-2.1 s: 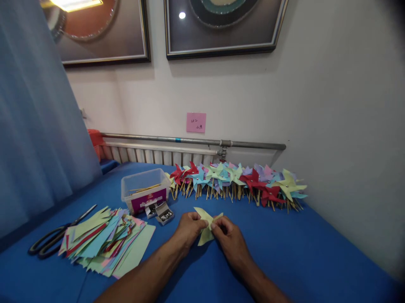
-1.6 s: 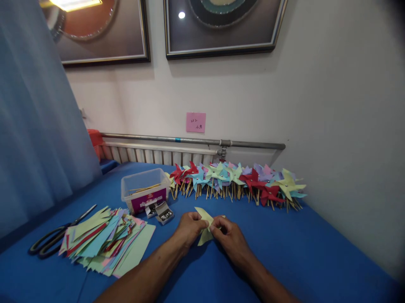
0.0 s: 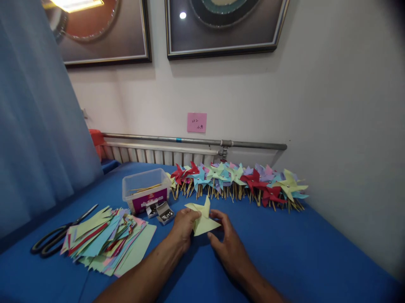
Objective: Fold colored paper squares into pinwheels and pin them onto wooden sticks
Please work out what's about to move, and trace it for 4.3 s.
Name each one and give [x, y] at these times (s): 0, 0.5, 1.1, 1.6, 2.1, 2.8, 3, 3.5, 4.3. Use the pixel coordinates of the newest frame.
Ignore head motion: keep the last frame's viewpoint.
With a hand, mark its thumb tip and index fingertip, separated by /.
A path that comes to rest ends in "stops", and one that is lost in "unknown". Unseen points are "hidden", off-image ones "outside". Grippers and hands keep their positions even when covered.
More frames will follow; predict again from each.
pale yellow paper pinwheel: [204, 218] [205, 217] [207, 218] [208, 218] [211, 221] [213, 222] stops
left hand: [202, 213]/[197, 215] [207, 216]/[200, 218] [208, 218]/[202, 220] [208, 219]/[203, 221] [211, 220]/[206, 221] [211, 219]/[207, 223] [206, 212]/[205, 217] [166, 206]/[166, 211] [165, 210]/[165, 210]
right hand: [211, 232]/[210, 212] [210, 225]/[208, 228] [211, 222]/[214, 232] [211, 224]/[213, 233] [214, 216]/[214, 217] [212, 219]/[209, 217] stops

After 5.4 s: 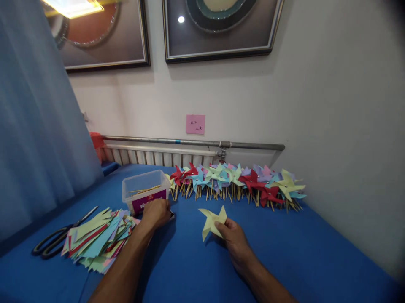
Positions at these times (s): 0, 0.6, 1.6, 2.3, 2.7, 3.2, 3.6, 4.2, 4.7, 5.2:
left hand: [166, 211]/[168, 212] [186, 227]/[188, 229] [188, 227]/[189, 230] [193, 230]/[196, 232] [208, 225]/[209, 226] [206, 223]/[208, 223] [205, 224]/[207, 225] stops

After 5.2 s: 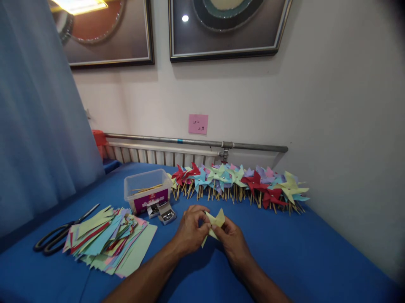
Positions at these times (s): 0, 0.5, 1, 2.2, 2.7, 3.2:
right hand: [210, 222]/[208, 216] [210, 222]/[210, 221] [209, 224]/[212, 227] [212, 221]/[210, 216] stops

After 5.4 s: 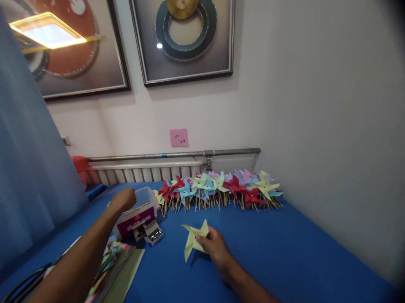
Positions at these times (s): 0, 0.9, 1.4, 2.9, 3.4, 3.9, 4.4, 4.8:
pale yellow paper pinwheel: [197, 237] [199, 219] [196, 227] stops
thin wooden stick: hidden [188, 223] [188, 231] hidden hidden hidden hidden hidden
left hand: [140, 192]/[137, 196] [184, 229]/[186, 230] [185, 231]/[190, 235] [185, 234]/[188, 237] stops
right hand: [194, 234]/[195, 230] [197, 220]/[201, 219] [193, 224]/[195, 221] stops

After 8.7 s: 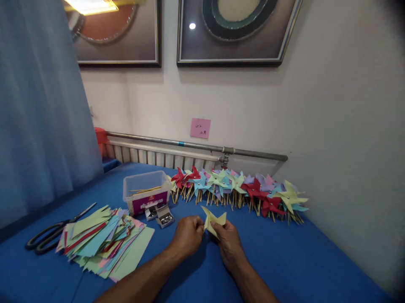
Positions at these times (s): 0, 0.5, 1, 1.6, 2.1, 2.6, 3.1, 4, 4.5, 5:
pale yellow paper pinwheel: [214, 222] [223, 216] [214, 207] [208, 200] [210, 203] stops
thin wooden stick: hidden [209, 226] [206, 220] [202, 214] stops
small metal thumbtack: hidden hidden [214, 207] [208, 200] [210, 203] stops
left hand: [199, 227]/[205, 231] [200, 232]/[203, 235] [202, 229]/[201, 231] [198, 224]/[198, 224] stops
right hand: [209, 220]/[211, 216] [221, 215]/[224, 213] [224, 211]/[223, 213] [212, 217]/[208, 214] [229, 210]/[229, 203] [228, 210]/[228, 203] [221, 214]/[216, 212] [220, 214]/[217, 211] [229, 210]/[231, 202] [219, 214]/[218, 209]

